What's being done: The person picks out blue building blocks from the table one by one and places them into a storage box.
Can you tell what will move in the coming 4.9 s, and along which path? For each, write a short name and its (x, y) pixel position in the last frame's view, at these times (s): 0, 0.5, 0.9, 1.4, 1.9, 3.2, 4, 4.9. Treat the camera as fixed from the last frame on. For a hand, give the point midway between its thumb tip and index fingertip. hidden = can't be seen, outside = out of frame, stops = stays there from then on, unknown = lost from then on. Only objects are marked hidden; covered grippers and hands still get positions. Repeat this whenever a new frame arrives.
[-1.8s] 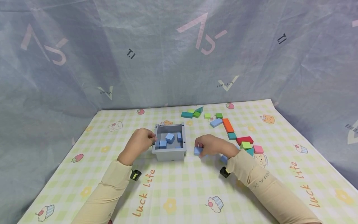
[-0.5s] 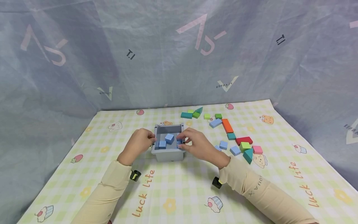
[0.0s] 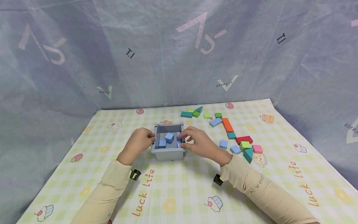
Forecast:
long light blue block: (215, 122) (215, 122) (215, 122) (213, 122) (212, 124) (215, 117) (178, 131) (170, 143)
right hand: (180, 142) (182, 140) (190, 130) (212, 122) (211, 125) (214, 118) (176, 133) (175, 136)

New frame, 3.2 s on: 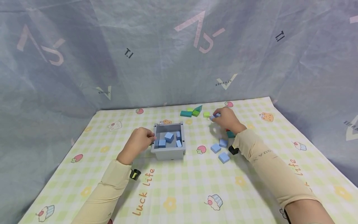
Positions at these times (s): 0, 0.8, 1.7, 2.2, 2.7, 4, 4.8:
long light blue block: (215, 116) (177, 130) (169, 142) stops
small light blue block: (223, 143) (223, 143) (223, 143) (223, 143) (223, 143) (221, 140) (187, 125)
right hand: (213, 117) (175, 132) (174, 136) (183, 131) (209, 135) (218, 144) (184, 128)

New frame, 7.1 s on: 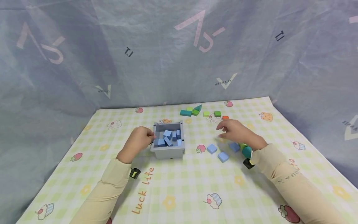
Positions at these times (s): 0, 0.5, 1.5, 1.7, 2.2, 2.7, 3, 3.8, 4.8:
small light blue block: (234, 147) (235, 149) (233, 147) (221, 142) (188, 127) (175, 139) stops
right hand: (218, 133) (230, 142) (229, 143) (220, 138) (185, 126) (174, 133) (178, 132) (200, 128) (219, 159)

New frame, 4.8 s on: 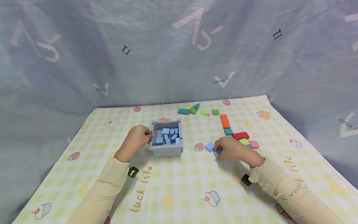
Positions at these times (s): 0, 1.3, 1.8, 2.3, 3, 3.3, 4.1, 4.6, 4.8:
square light blue block: (218, 152) (198, 120) (176, 128) (172, 131) stops
square light blue block: (210, 146) (210, 146) (210, 146) (210, 146) (210, 146) (210, 146) (203, 146) stops
right hand: (217, 157) (195, 124) (172, 129) (170, 131) (184, 130) (198, 134) (202, 150) (201, 151) (204, 149)

